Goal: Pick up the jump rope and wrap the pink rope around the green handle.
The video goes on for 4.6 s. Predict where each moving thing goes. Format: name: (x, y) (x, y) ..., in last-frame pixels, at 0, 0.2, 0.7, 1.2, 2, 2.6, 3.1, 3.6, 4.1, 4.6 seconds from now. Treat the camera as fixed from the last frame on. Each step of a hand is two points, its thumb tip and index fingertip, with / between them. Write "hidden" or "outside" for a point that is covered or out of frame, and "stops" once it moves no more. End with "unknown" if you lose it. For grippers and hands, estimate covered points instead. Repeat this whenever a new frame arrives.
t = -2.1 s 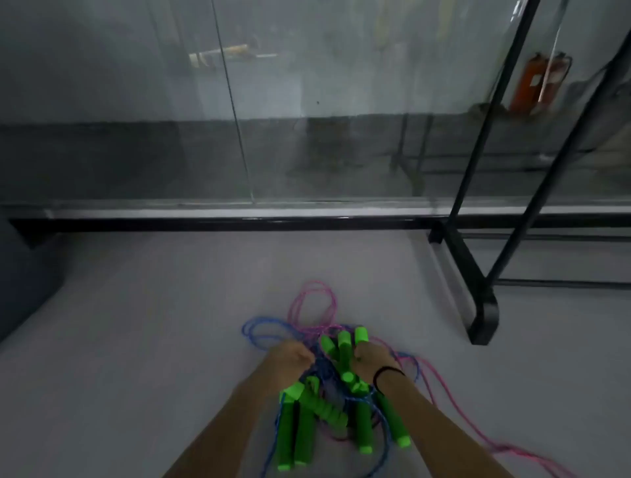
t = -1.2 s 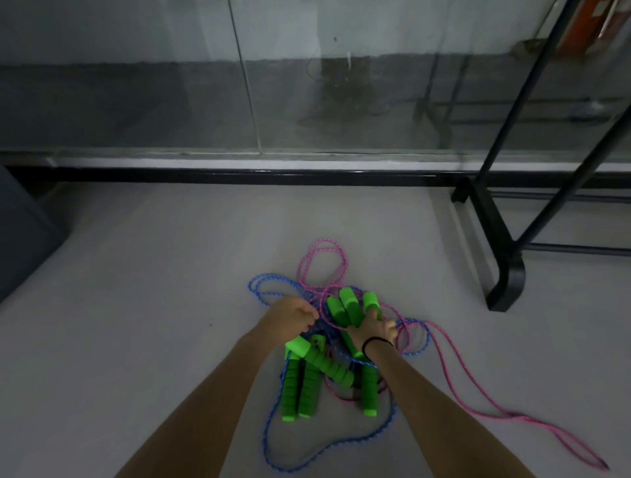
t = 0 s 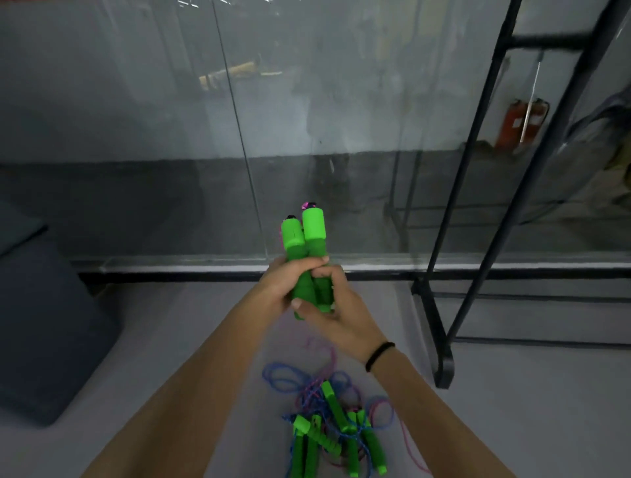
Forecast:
pink jump rope with green handles: (308, 261) (284, 109) hidden hidden hidden hidden hidden hidden hidden hidden
left hand: (330, 263)/(325, 261) (315, 129)/(316, 124) unknown
right hand: (293, 303)/(310, 281) (293, 149)/(320, 140) unknown

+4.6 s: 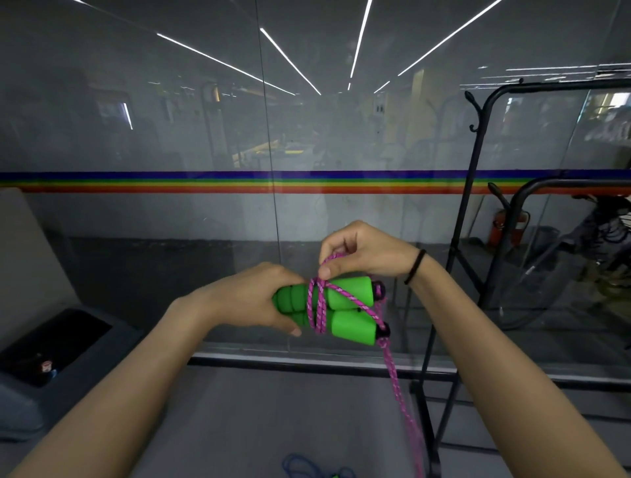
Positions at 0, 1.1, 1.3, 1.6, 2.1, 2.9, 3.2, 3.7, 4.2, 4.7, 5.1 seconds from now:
pink jump rope with green handles: (325, 307) (300, 289) (312, 322) (327, 318) (291, 243) (340, 318) (314, 271) (290, 268) (327, 353) (313, 286) (296, 266)
left hand: (304, 335)/(295, 312) (287, 324)/(298, 282) (289, 346)/(305, 314) (308, 350)/(320, 323) (302, 276)/(282, 250) (331, 356)/(335, 306) (322, 312)/(300, 267) (292, 303)/(274, 255) (308, 381)/(336, 331) (305, 328)/(306, 281) (305, 297)/(279, 253)
right hand: (315, 275)/(318, 277) (304, 308)/(322, 320) (306, 310)/(318, 307) (317, 280)/(317, 284) (305, 285)/(312, 315) (327, 296)/(331, 294) (321, 289)/(327, 320) (327, 328)/(325, 325) (321, 297)/(319, 291) (319, 290)/(324, 311) (324, 309)/(315, 312)

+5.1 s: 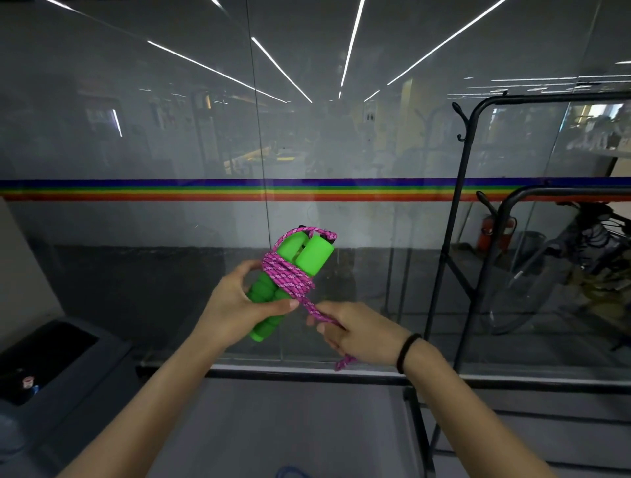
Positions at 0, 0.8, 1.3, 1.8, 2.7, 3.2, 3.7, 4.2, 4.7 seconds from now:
pink jump rope with green handles: (289, 276) (320, 359) (322, 362) (320, 353) (321, 299) (294, 274) (298, 275) (293, 283) (297, 280)
left hand: (298, 308)/(272, 263) (302, 392)/(312, 361) (305, 415)/(318, 361) (324, 395)/(329, 320) (331, 334)/(315, 281) (320, 304)/(283, 266) (306, 317)/(283, 264) (310, 312)/(280, 271) (314, 299)/(290, 272)
right hand: (317, 320)/(308, 323) (291, 318)/(298, 324) (301, 309)/(297, 310) (308, 296)/(299, 289) (321, 233)/(312, 215) (307, 265)/(301, 258) (309, 282)/(317, 262) (304, 285)/(309, 275) (316, 274)/(323, 273)

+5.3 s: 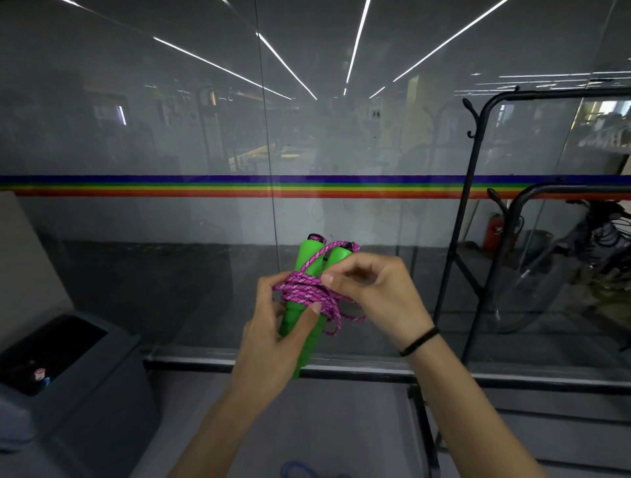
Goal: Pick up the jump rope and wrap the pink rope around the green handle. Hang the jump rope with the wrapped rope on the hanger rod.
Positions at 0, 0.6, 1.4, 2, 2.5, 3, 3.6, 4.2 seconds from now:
pink jump rope with green handles: (311, 294) (319, 315) (326, 325) (337, 335) (413, 323) (474, 273) (481, 261) (487, 276)
left hand: (321, 309)/(304, 281) (330, 314)/(311, 283) (318, 324)/(347, 341) (338, 318)/(331, 326) (418, 273)/(419, 259) (478, 234)/(476, 230) (488, 230)/(491, 226) (464, 240)/(471, 240)
right hand: (318, 279)/(322, 277) (321, 240)/(323, 249) (325, 233)/(327, 234) (343, 251)/(341, 245) (415, 250)/(413, 244) (493, 232)/(493, 229) (503, 221)/(506, 221) (492, 243)/(493, 244)

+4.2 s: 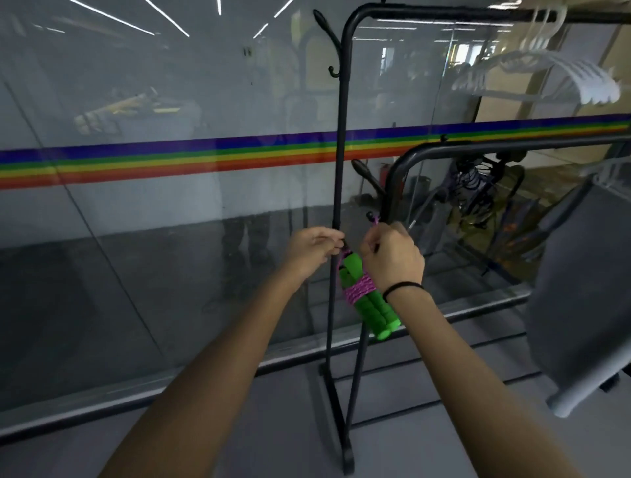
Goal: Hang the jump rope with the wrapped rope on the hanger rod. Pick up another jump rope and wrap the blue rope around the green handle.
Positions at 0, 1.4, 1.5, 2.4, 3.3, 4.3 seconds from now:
pink jump rope with green handles: (364, 292) hidden hidden hidden hidden (353, 305)
blue jump rope with green handles: hidden outside outside outside outside (79, 473)
left hand: (331, 240)/(342, 236) outside outside outside outside outside
right hand: (367, 242)/(369, 241) outside outside outside outside outside

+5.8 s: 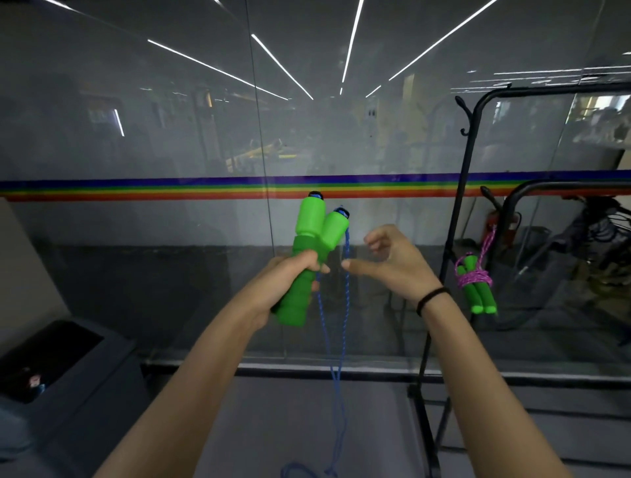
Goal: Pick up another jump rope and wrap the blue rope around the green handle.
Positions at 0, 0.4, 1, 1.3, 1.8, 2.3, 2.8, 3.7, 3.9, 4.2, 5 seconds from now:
blue jump rope with green handles: (311, 254) (293, 268) (297, 319) (320, 321) (298, 280) (320, 324) (308, 301) (311, 338) (315, 317) (299, 293) (325, 350)
left hand: (322, 269)/(333, 276) (304, 297)/(304, 288) (290, 343)/(308, 305) (288, 343)/(293, 334) (290, 306)/(294, 278) (287, 334)/(301, 327) (307, 325)/(313, 312) (298, 357)/(309, 325) (311, 346)/(318, 322) (296, 306)/(297, 303) (316, 370)/(323, 336)
right hand: (339, 262)/(355, 242) (320, 285)/(320, 305) (300, 318)/(314, 316) (308, 292)/(314, 298) (313, 312)/(329, 334) (309, 302)/(319, 296) (313, 304)/(325, 317) (283, 298)/(294, 296) (299, 279)/(307, 290) (316, 298)/(318, 325) (303, 295)/(313, 306)

